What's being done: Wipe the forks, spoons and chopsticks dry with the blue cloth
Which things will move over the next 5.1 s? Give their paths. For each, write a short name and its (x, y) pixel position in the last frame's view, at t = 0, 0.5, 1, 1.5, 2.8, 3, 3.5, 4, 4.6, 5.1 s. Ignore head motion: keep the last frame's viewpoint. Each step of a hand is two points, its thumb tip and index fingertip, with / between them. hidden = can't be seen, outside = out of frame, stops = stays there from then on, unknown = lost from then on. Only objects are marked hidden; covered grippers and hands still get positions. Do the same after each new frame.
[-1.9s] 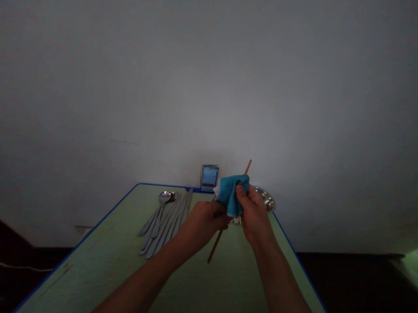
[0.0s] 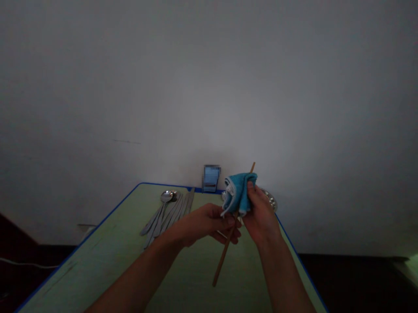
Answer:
wooden chopstick: (234, 223) (234, 218) (232, 220) (233, 222) (230, 221) (229, 222) (226, 223) (217, 229) (210, 208) (214, 201)
blue cloth: (239, 192) (240, 191) (241, 191) (243, 191) (244, 189) (246, 189) (247, 187) (251, 185) (243, 185) (222, 190)
left hand: (238, 221)/(239, 231) (240, 220)/(235, 220) (237, 219)/(233, 227) (239, 222)/(236, 226) (234, 224)/(234, 231) (232, 228)/(229, 231) (230, 228)/(226, 232) (223, 231)/(221, 236) (211, 213)/(213, 217) (216, 205)/(218, 212)
right hand: (251, 181)/(241, 186) (250, 181)/(243, 182) (251, 181)/(242, 183) (252, 181)/(244, 183) (256, 180)/(248, 180) (257, 179)/(249, 179) (257, 179)/(251, 180) (262, 178)/(256, 176) (255, 180)/(251, 179) (233, 188)/(226, 187)

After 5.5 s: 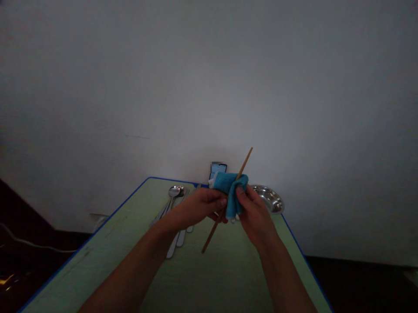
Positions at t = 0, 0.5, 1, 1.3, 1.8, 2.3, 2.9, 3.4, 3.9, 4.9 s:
wooden chopstick: (227, 200) (231, 210) (233, 211) (233, 214) (232, 219) (231, 222) (231, 222) (230, 223) (225, 222) (226, 200)
blue cloth: (231, 190) (235, 192) (237, 190) (239, 190) (245, 188) (249, 187) (255, 186) (258, 185) (262, 182) (239, 187)
left hand: (230, 204)/(229, 212) (236, 208)/(235, 216) (234, 215)/(233, 219) (236, 215)/(232, 222) (236, 221)/(232, 229) (234, 225)/(230, 234) (232, 229)/(229, 238) (230, 230)/(228, 238) (226, 228)/(226, 232) (228, 203)/(229, 211)
right hand: (238, 187)/(232, 183) (241, 187)/(235, 185) (244, 184)/(239, 186) (246, 184)/(242, 186) (254, 181)/(249, 179) (259, 180)/(254, 178) (264, 178)/(259, 177) (268, 178)/(263, 177) (275, 176)/(271, 176) (250, 182)/(244, 179)

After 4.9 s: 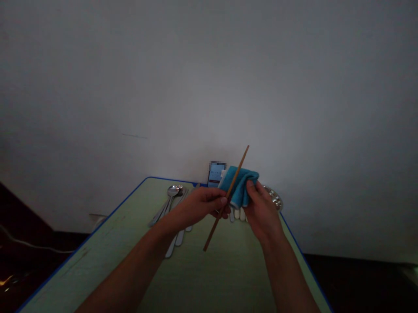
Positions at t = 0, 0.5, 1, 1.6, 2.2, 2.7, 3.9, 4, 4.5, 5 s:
wooden chopstick: (227, 198) (229, 197) (231, 198) (231, 204) (230, 209) (232, 214) (226, 216) (224, 216) (218, 212) (224, 201)
blue cloth: (239, 185) (234, 187) (231, 189) (233, 190) (238, 189) (245, 187) (255, 181) (258, 180) (262, 178) (246, 182)
left hand: (229, 201)/(230, 210) (230, 200)/(231, 207) (229, 202)/(231, 213) (227, 208)/(229, 216) (233, 214)/(228, 219) (235, 219)/(229, 224) (225, 223)/(222, 229) (223, 223)/(220, 228) (217, 219)/(214, 224) (227, 205)/(227, 210)
right hand: (250, 180)/(244, 177) (243, 183)/(235, 179) (238, 185)/(231, 182) (242, 184)/(235, 185) (247, 181)/(241, 183) (256, 178)/(250, 178) (268, 175)/(262, 175) (269, 175)/(265, 175) (275, 175)/(271, 174) (259, 178)/(252, 176)

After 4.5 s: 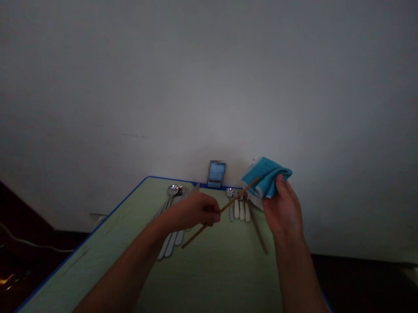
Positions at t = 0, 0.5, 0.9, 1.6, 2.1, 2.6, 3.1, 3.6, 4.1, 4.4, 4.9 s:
wooden chopstick: (221, 211) (227, 201) (227, 196) (231, 197) (230, 197) (231, 199) (224, 202) (225, 202) (218, 194) (219, 194) (216, 189)
blue cloth: (266, 177) (249, 181) (237, 186) (230, 191) (228, 193) (226, 197) (220, 202) (219, 205) (217, 207) stops
left hand: (219, 219)/(216, 223) (230, 205)/(230, 209) (231, 199)/(232, 205) (229, 202)/(226, 212) (226, 205)/(225, 216) (221, 179)/(219, 186) (223, 181)/(224, 180) (222, 181)/(220, 182) (216, 176)/(215, 178) (217, 175)/(215, 178) (212, 172)/(210, 175)
right hand: (280, 174)/(274, 173) (262, 177)/(255, 175) (246, 182)/(239, 180) (236, 187)/(231, 183) (234, 188)/(229, 185) (231, 190)/(228, 188) (223, 195)/(221, 185) (222, 197)/(220, 188) (221, 199)/(218, 192) stops

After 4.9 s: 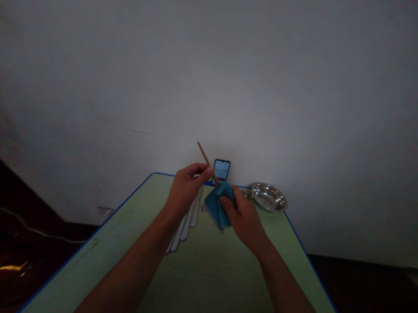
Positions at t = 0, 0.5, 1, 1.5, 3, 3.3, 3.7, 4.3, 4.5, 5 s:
wooden chopstick: (219, 186) (214, 182) (211, 180) (204, 176) (179, 164) (174, 164) (199, 179) (217, 193) (222, 198) (226, 203)
blue cloth: (219, 204) (219, 206) (219, 207) (218, 208) (225, 208) (227, 207) (229, 201) (229, 198) (226, 200) (222, 203)
left hand: (215, 170)/(213, 173) (207, 166)/(206, 168) (203, 163)/(202, 166) (198, 159)/(196, 163) (164, 147)/(163, 154) (161, 147)/(160, 153) (190, 157)/(190, 161) (216, 171)/(213, 174) (223, 176)/(220, 179) (228, 180)/(223, 181)
right hand: (223, 197)/(220, 192) (222, 198)/(218, 191) (222, 199)/(219, 195) (221, 201)/(216, 195) (226, 202)/(222, 198) (228, 200)/(225, 195) (232, 194)/(228, 191) (233, 192)/(229, 190) (231, 192)/(226, 191) (225, 195)/(221, 188)

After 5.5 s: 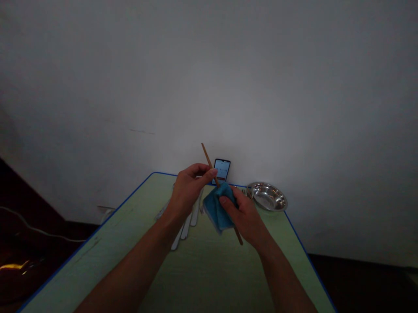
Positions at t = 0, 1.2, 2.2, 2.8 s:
wooden chopstick: (221, 193) (205, 176) (180, 166) (169, 161)
left hand: (217, 171)/(214, 174) (195, 158)/(195, 160) (166, 147)/(168, 152) (157, 147)/(158, 149)
right hand: (222, 197)/(218, 191) (219, 201)/(216, 196) (219, 204)/(216, 203) (222, 205)/(217, 199)

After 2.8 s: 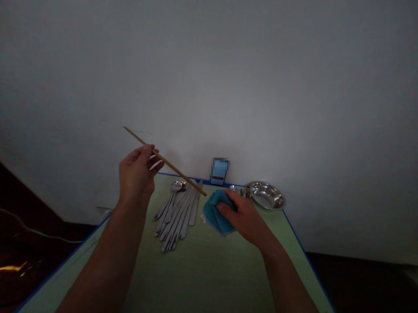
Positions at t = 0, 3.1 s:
wooden chopstick: (165, 161) (252, 196)
blue cloth: (219, 212) (249, 218)
left hand: (153, 147)/(155, 149) (254, 188)/(253, 189)
right hand: (219, 205)/(214, 198) (250, 216)/(239, 209)

